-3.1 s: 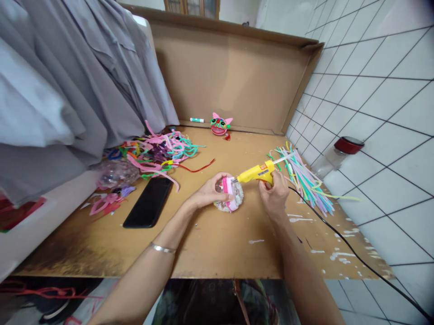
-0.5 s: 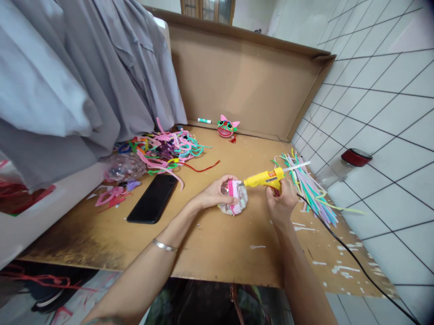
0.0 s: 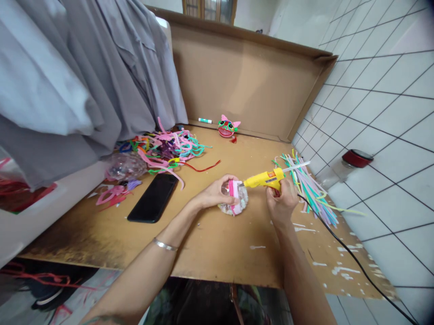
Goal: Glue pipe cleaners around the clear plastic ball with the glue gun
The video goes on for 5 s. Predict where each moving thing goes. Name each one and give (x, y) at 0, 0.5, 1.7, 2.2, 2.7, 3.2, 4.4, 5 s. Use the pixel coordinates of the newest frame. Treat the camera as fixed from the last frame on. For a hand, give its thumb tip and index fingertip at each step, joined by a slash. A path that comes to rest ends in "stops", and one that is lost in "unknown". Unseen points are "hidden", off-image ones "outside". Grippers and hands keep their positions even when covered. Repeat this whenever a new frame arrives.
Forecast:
yellow hot glue gun: (268, 179) (268, 178) (285, 182) (276, 183) (282, 190) stops
right hand: (201, 187)/(200, 186) (201, 187)/(200, 187) (201, 185)/(211, 183) (195, 184)/(198, 175) (176, 194)/(168, 187) (177, 191)/(174, 192) (170, 196)/(169, 199) (169, 196)/(168, 199)

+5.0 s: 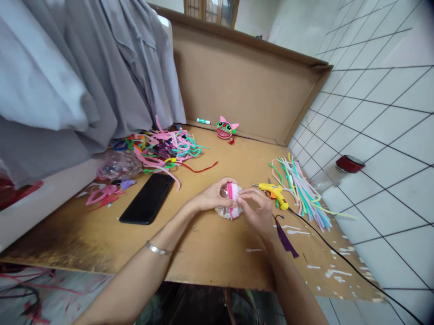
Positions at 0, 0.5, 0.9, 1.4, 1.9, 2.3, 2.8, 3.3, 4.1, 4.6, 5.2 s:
yellow hot glue gun: (275, 192) (275, 192) (275, 192) (275, 192) (275, 192) (275, 192) (275, 192) (279, 193) (274, 181) (259, 183) (259, 184)
right hand: (167, 198)/(165, 201) (167, 197)/(165, 201) (168, 197)/(165, 200) (168, 197)/(165, 200) (167, 197)/(165, 200) (167, 197)/(165, 199) (167, 197)/(165, 197) (199, 185)/(202, 184) (195, 186)/(202, 183) (186, 188)/(194, 182) (186, 187)/(192, 182)

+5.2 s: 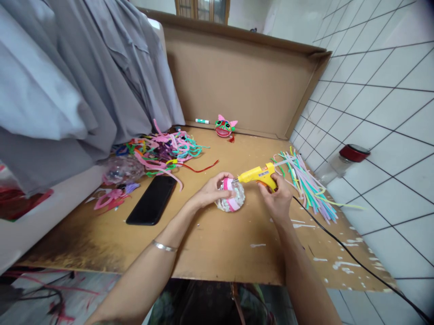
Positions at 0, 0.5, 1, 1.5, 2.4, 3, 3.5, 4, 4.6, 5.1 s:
yellow hot glue gun: (260, 174) (260, 173) (260, 173) (260, 173) (261, 173) (260, 172) (261, 174) (266, 177) (275, 183) (275, 183)
left hand: (162, 196)/(160, 181) (163, 197)/(161, 181) (163, 196)/(161, 181) (163, 196)/(161, 182) (163, 197)/(161, 182) (163, 197)/(161, 182) (163, 197)/(161, 182) (162, 197)/(161, 182) (168, 202)/(166, 187) (170, 204)/(168, 189)

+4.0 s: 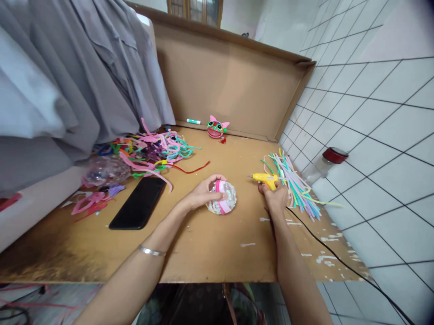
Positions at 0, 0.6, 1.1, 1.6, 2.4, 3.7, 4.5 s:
yellow hot glue gun: (249, 178) (257, 183) stops
left hand: (154, 198)/(153, 183) (159, 203)/(157, 187) (161, 204)/(159, 189) stops

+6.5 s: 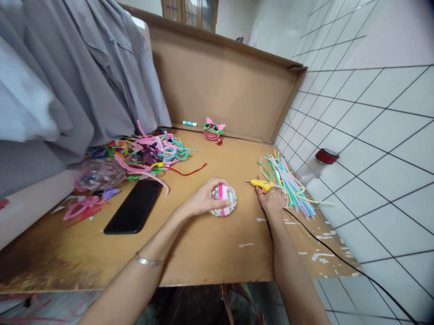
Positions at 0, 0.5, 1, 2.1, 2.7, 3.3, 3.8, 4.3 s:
yellow hot glue gun: (264, 185) (254, 172) (241, 177) (240, 178) (239, 178) (240, 179) (239, 178) (265, 193)
right hand: (185, 188)/(200, 191) (187, 181)/(191, 180) (179, 184)/(182, 181) (178, 184)/(179, 182) (178, 184)/(178, 181) (178, 184)/(179, 180) (176, 185)/(178, 182) (183, 187)/(190, 187)

